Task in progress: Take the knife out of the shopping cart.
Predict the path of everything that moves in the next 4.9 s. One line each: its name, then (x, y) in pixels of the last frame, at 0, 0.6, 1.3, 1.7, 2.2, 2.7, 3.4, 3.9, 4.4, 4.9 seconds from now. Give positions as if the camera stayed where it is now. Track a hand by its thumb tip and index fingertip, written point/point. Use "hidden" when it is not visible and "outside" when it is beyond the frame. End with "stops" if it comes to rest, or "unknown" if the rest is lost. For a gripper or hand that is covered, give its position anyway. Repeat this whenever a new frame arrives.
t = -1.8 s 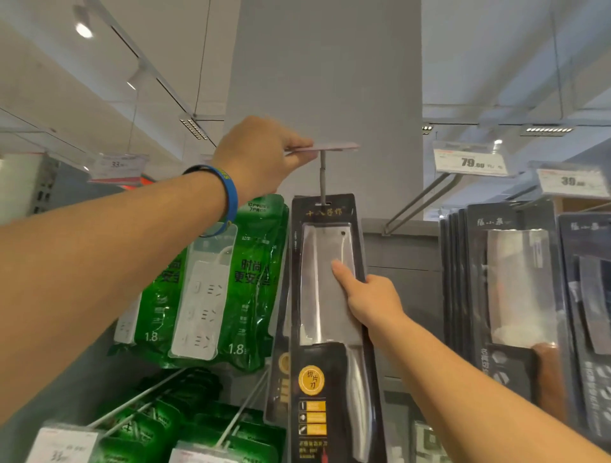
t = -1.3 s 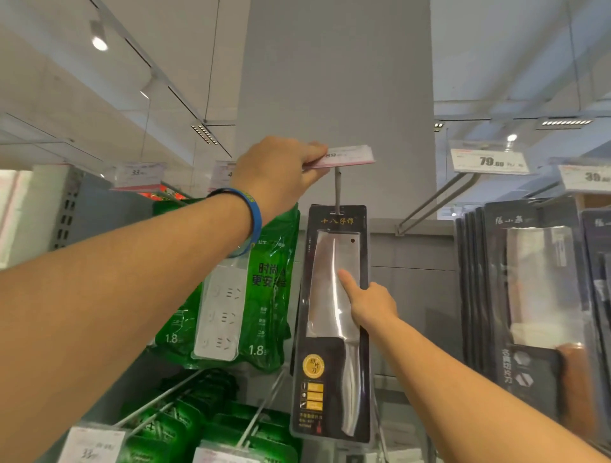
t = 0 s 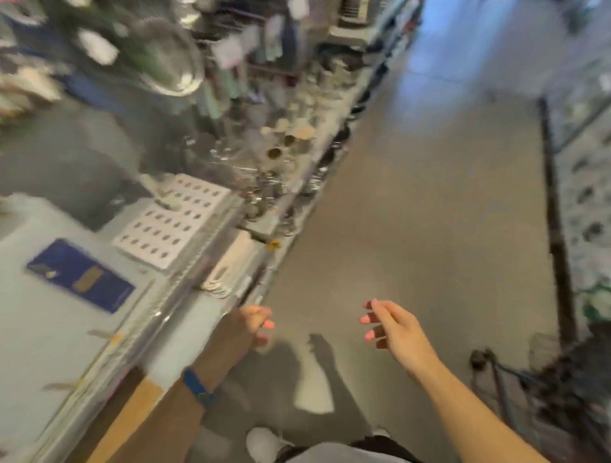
left hand: (266, 312)/(272, 319) (478, 334)/(480, 345) outside outside outside outside outside outside outside outside
right hand: (375, 305)/(363, 311) outside outside outside outside outside outside outside outside outside

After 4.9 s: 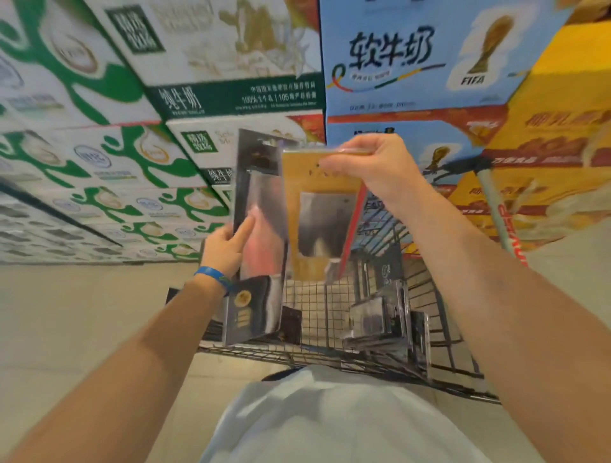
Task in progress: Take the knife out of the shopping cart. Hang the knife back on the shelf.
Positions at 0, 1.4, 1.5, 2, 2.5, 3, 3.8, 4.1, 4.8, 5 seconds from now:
black-packaged cleaver: (258, 239) (233, 234) (246, 230) (480, 191) hidden hidden hidden hidden hidden hidden
yellow-packaged cleaver: (322, 215) (356, 240) (365, 246) (594, 330) hidden hidden hidden hidden hidden hidden
left hand: (255, 219)/(244, 239) (238, 249)/(237, 259) (244, 242)/(238, 258) (472, 215)/(421, 245) unknown
right hand: (317, 161)/(324, 159) (352, 243)/(361, 234) (363, 242)/(373, 238) outside unknown

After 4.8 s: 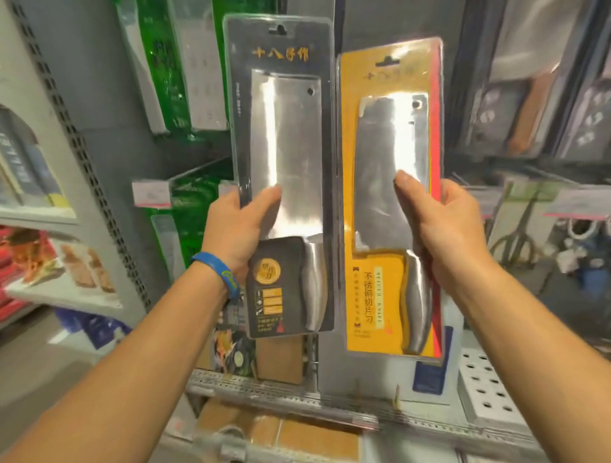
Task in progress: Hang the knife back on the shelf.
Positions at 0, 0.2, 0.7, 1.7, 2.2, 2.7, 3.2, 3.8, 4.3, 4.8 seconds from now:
black-packaged cleaver: (284, 177) (274, 169) (246, 48) (222, 9) (227, 31) (232, 22) (245, 35) (241, 39) (263, 96) (235, 21)
yellow-packaged cleaver: (392, 200) (387, 197) (403, 95) outside outside outside outside outside outside (389, 3)
left hand: (279, 184)/(274, 189) (270, 171)/(270, 183) (245, 31)/(244, 86) outside/(231, 59) (229, 13)/(233, 70) (247, 5)/(253, 50) (246, 15)/(255, 58) (239, 18)/(247, 64) (274, 77)/(265, 113) (248, 9)/(246, 63)
right hand: (401, 172)/(401, 192) (400, 166)/(401, 184) (405, 7)/(427, 58) outside outside outside outside outside outside outside

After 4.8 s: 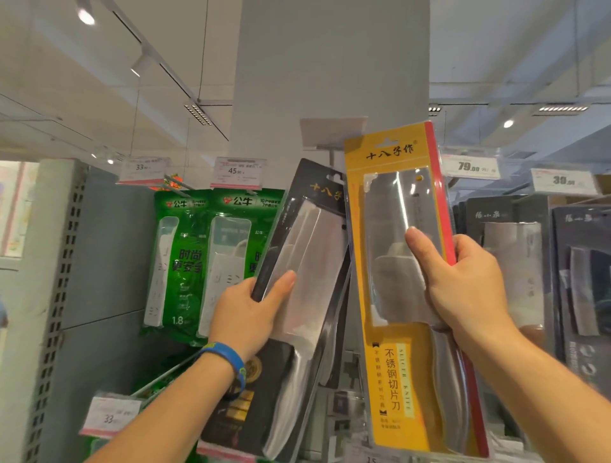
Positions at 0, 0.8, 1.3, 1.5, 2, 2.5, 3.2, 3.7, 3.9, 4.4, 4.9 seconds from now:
black-packaged cleaver: (289, 310) (290, 310) (289, 313) (295, 313) (321, 323) (304, 296) (287, 336) stops
yellow-packaged cleaver: (412, 291) (420, 303) (412, 304) (415, 302) (428, 322) (409, 312) (350, 311) (334, 319) (344, 316) (355, 319) (331, 344)
hinged price tag holder: (332, 133) (332, 134) (334, 133) (333, 134) (333, 152) (333, 148) (332, 145) (334, 147) stops
left hand: (290, 276)/(274, 304) (284, 270)/(275, 296) (294, 267)/(282, 291) (294, 270)/(282, 302) (310, 272)/(306, 297) (301, 260)/(270, 254) (326, 137)/(318, 145) (324, 143)/(321, 143) (325, 145)/(324, 144) stops
right hand: (414, 228)/(431, 266) (424, 233)/(434, 268) (417, 232)/(430, 268) (420, 233)/(432, 267) (430, 249)/(452, 289) (414, 247)/(424, 278) (353, 260)/(368, 288) (336, 272)/(362, 307) (347, 256)/(362, 290) (367, 264)/(366, 290) (337, 298)/(361, 333)

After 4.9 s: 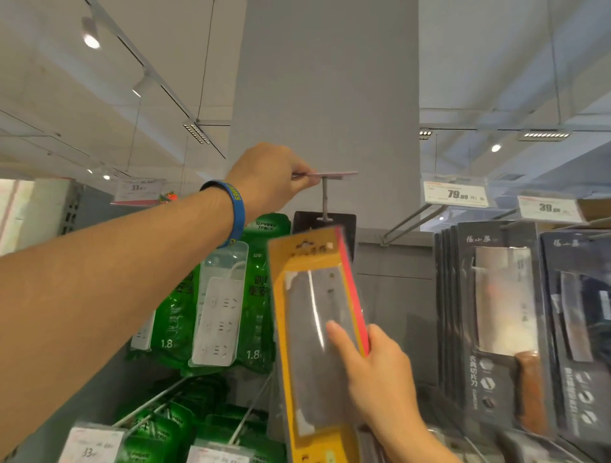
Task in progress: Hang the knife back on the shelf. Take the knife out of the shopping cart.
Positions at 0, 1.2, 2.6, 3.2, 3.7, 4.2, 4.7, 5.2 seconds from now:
yellow-packaged cleaver: (323, 372) (329, 336) hidden hidden hidden hidden hidden hidden
right hand: (329, 324)/(354, 360) (333, 279)/(342, 296) unknown

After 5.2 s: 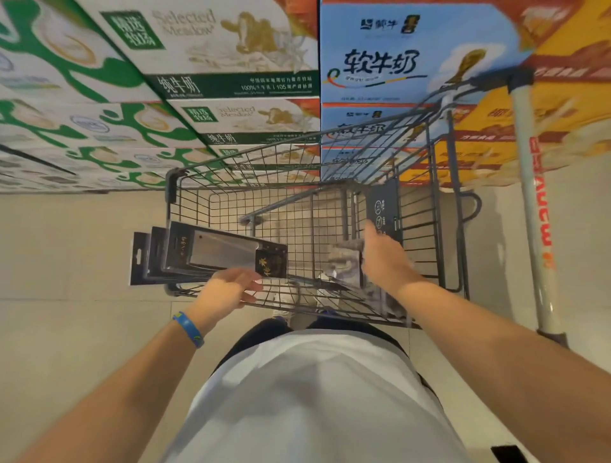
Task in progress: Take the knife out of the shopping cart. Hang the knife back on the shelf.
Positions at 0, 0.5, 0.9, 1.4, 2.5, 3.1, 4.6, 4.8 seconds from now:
black-packaged cleaver: (351, 263) (346, 260) (323, 208) (285, 167) (291, 189) outside hidden hidden
black-packaged cleaver: (365, 287) (356, 285) (329, 237) (294, 200) (409, 264) outside hidden hidden
left hand: (251, 271)/(261, 278) (240, 264)/(249, 270) (274, 238)/(263, 186) (270, 199)/(266, 176) (280, 199)/(280, 182) outside unknown
right hand: (373, 253)/(369, 226) (371, 248)/(358, 241) (346, 188)/(314, 188) (294, 78)/(329, 0) (413, 279)/(419, 267) outside unknown

